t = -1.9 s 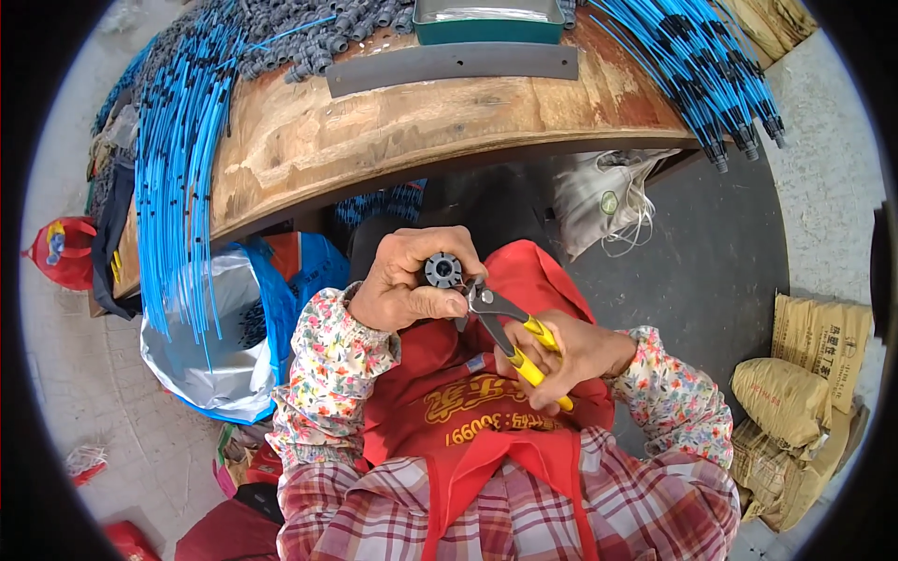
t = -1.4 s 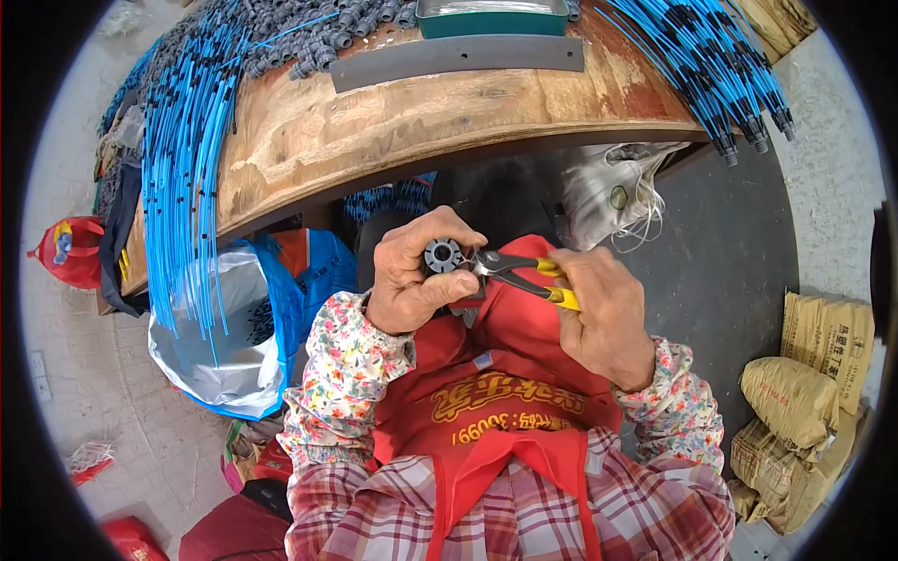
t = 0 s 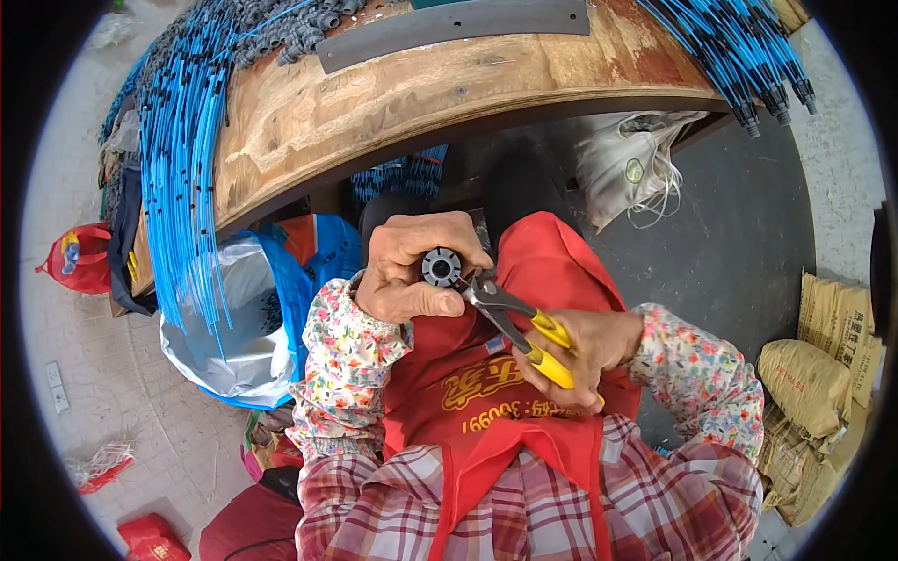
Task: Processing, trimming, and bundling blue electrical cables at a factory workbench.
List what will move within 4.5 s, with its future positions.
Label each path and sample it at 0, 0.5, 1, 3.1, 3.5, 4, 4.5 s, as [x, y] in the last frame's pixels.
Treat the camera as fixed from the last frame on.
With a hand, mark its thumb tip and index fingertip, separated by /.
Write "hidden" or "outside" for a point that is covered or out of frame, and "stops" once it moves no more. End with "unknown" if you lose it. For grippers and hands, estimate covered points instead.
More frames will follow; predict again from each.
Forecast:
yellow-handled pliers: [516, 323] [511, 255] [505, 301] [528, 254] [509, 256] [521, 248] [473, 266]
bundle of blue ribs with hub: [442, 266] [419, 242] [421, 251] [442, 225] [417, 236] [437, 237] [399, 245]
left hand: [463, 315]/[476, 262] [464, 271]/[457, 229] [452, 295]/[465, 246] [449, 225]/[474, 211] [368, 186]/[454, 206] [415, 183]/[471, 203] [320, 199]/[419, 203]
right hand: [543, 375]/[527, 328] [539, 319]/[545, 271] [548, 383]/[519, 340] [549, 306]/[549, 308] [541, 300]/[550, 308] [552, 303]/[566, 288] [502, 324]/[520, 296]

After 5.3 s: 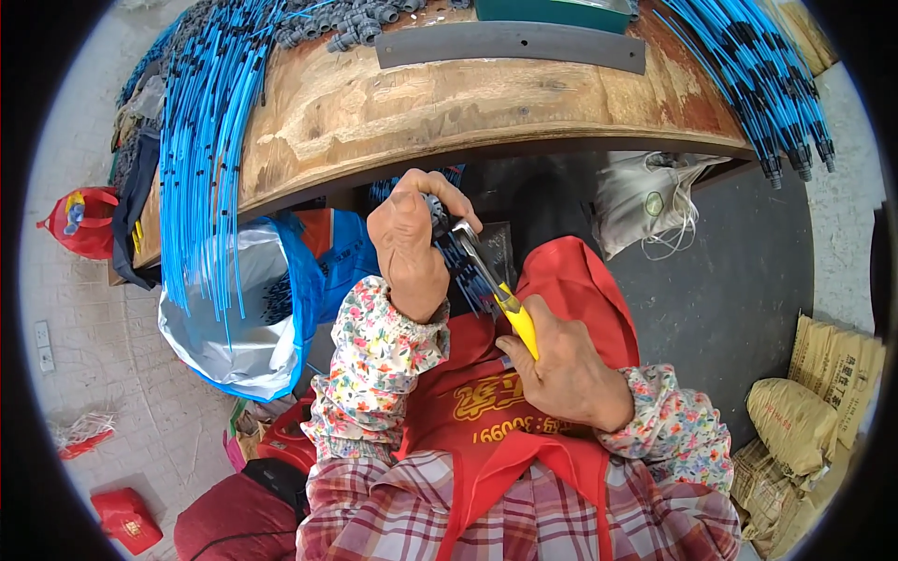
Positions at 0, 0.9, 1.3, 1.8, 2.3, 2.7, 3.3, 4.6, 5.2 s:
yellow-handled pliers: [497, 288] [533, 73] [542, 75] stops
bundle of blue ribs with hub: [457, 255] [399, 247] [287, 215] [479, 257] [715, 272] [549, 261] [464, 275] [447, 306] [456, 302]
left hand: [391, 191]/[456, 207] [341, 175]/[341, 173] [91, 188]/[103, 198] [182, 178]/[205, 202] [501, 292]/[513, 294] [533, 301]/[502, 260] [460, 282]/[474, 268] [445, 292]/[463, 277] [474, 293]/[483, 284]
right hand: [500, 343]/[522, 321] [580, 107]/[584, 74] [456, 368]/[458, 355] [515, 370]/[538, 207] [629, 274]/[661, 236] [497, 292]/[522, 250] [519, 334]/[538, 227] [484, 318]/[489, 302] [493, 308]/[500, 293]

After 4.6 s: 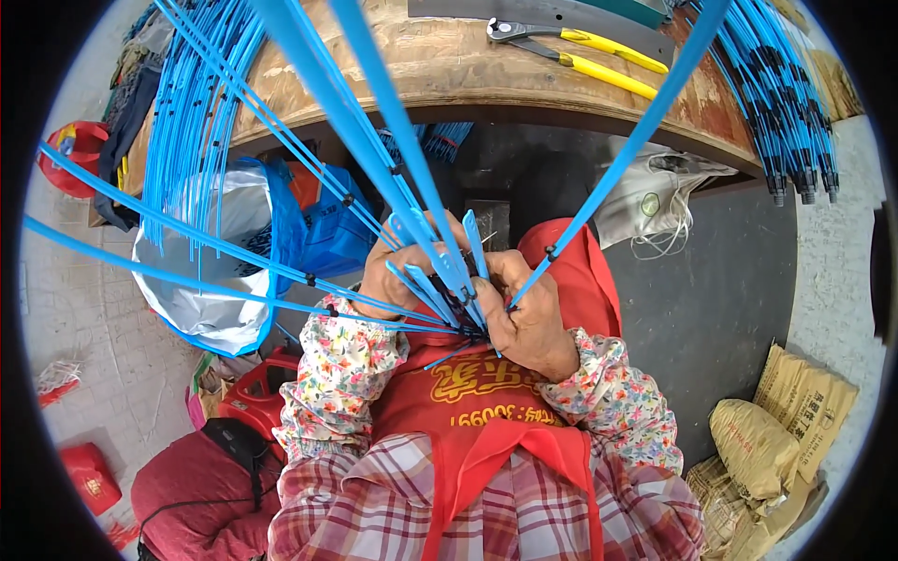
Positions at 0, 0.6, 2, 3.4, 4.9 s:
bundle of blue ribs with hub: [438, 266] [448, 263] [458, 251] [469, 203] [411, 241]
left hand: [439, 251]/[459, 238] [470, 255]/[478, 248] [457, 266]/[471, 267] [481, 234]/[486, 234] [399, 236]/[423, 238]
right hand: [475, 284]/[483, 268] [485, 276]/[495, 260] [481, 287]/[500, 288] outside/[614, 0] [514, 239]/[517, 223]

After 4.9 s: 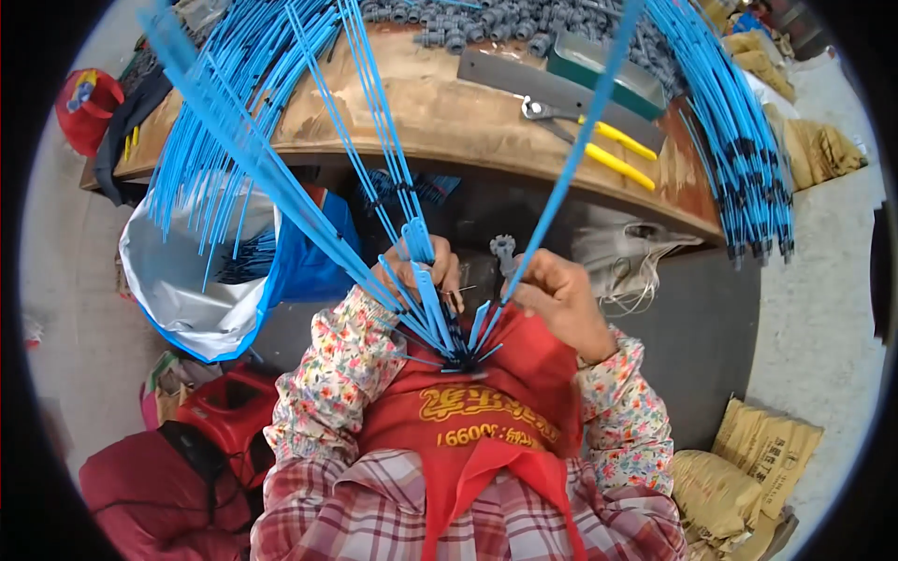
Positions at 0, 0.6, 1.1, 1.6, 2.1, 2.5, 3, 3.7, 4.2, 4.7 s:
bundle of blue ribs with hub: [421, 280] [448, 300] [444, 302] [417, 306] [427, 302] [436, 291] [475, 290] [484, 304] [512, 300] [513, 310]
gray plastic notched connector: [504, 254] [486, 310] [475, 311] [444, 302] [447, 305] [462, 301] [495, 312] [501, 315] [531, 318] [523, 337]
left hand: [413, 274]/[431, 279] [440, 301]/[459, 290] [442, 303]/[460, 284] [431, 295]/[444, 278] [428, 296]/[438, 278] [444, 295]/[450, 280] [490, 312]/[499, 260] [500, 336]/[503, 269] [517, 325]/[522, 275] [520, 347]/[534, 286]
right hand: [510, 289]/[514, 275] [487, 336]/[490, 323] [485, 332]/[483, 324] [458, 335]/[455, 332] [462, 332]/[466, 330] [468, 332]/[480, 331] [493, 323]/[501, 300] [507, 328]/[501, 305] [538, 335]/[525, 305] [528, 344]/[522, 327]

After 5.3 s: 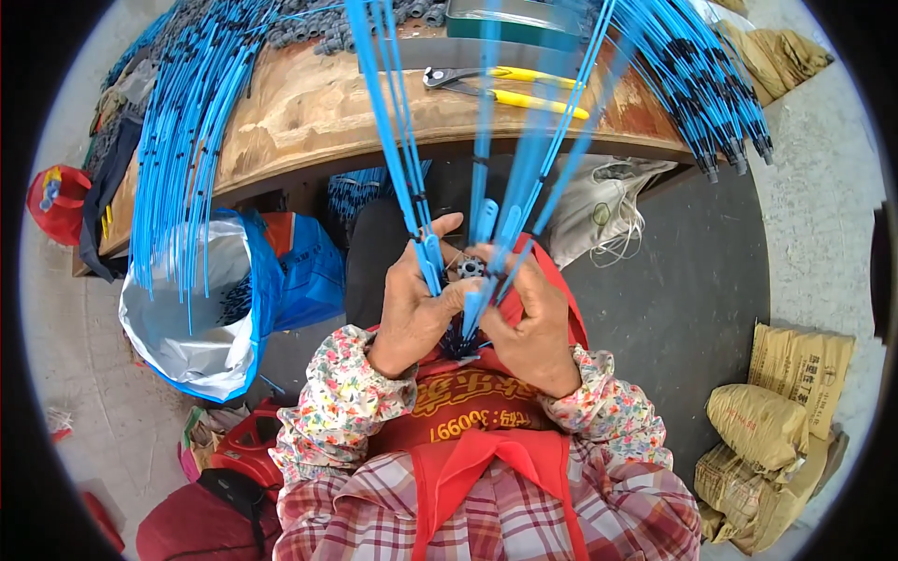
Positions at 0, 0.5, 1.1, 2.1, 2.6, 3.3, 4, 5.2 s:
bundle of blue ribs with hub: [470, 245] [485, 240] [510, 253] [551, 281] [572, 295] [574, 305] [562, 293] [446, 176]
gray plastic notched connector: [471, 268] [470, 258] [503, 274] [526, 283] [547, 306] [541, 309] [525, 303] [455, 215]
left hand: [477, 283]/[452, 223] [468, 309]/[458, 253] [505, 298]/[482, 289] [481, 298]/[498, 293] [535, 336]/[526, 337] [527, 334]/[515, 332] [506, 316]/[494, 321] [455, 277]/[438, 238]
right hand: [479, 292]/[489, 250] [483, 278]/[483, 248] [510, 287]/[509, 257] [527, 293]/[522, 254] [563, 324]/[551, 284] [544, 332]/[541, 289] [532, 318]/[532, 285] [448, 228]/[464, 204]

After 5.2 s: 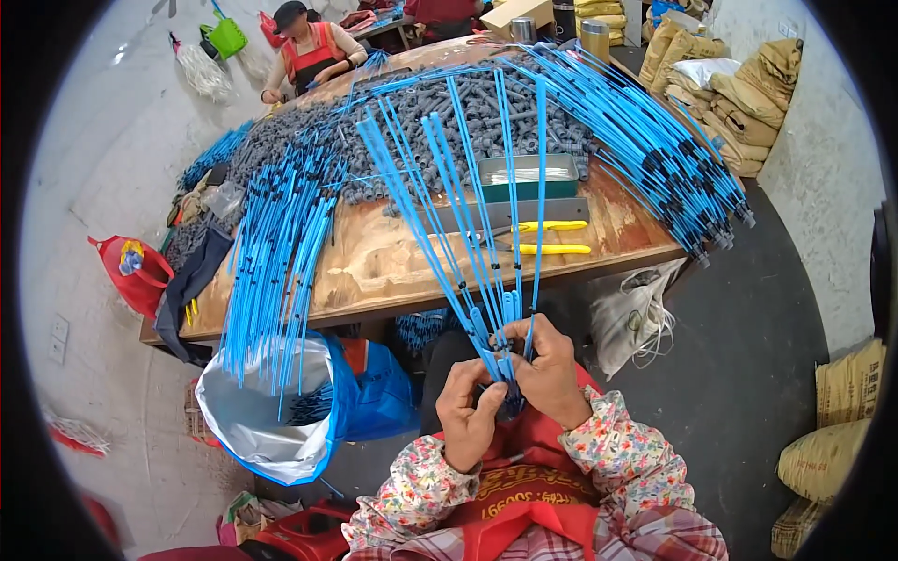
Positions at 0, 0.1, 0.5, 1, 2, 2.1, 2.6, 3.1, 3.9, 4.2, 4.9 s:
yellow-handled pliers: [528, 238] [528, 238] [528, 238] [528, 238] [528, 238] [528, 238] [528, 238] [528, 238] [524, 247] [568, 327] [490, 434]
bundle of blue ribs with hub: [491, 316] [492, 316] [488, 308] [470, 319] [520, 341] [519, 343] [518, 341] [420, 334] [390, 354] [394, 353] [443, 378]
gray plastic notched connector: [500, 344] [497, 344] [492, 340] [480, 343] [506, 369] [505, 369] [504, 364] [437, 357] [411, 372] [410, 359] [451, 382]
left hand: [501, 388]/[488, 361] [505, 390]/[487, 358] [502, 377]/[489, 346] [495, 356]/[489, 339] [511, 382]/[510, 367] [511, 384]/[510, 368] [518, 377]/[514, 365] [452, 363]/[457, 359] [415, 380]/[439, 365] [406, 375]/[445, 354] [445, 412]/[487, 389]
right hand: [495, 353]/[505, 335] [494, 353]/[504, 335] [491, 345]/[501, 324] [478, 374]/[500, 322] [517, 380]/[515, 363] [517, 382]/[520, 366] [515, 369]/[521, 362] [526, 326]/[530, 315] [545, 266]/[552, 252] [546, 373]/[555, 368] [530, 435]/[482, 464]

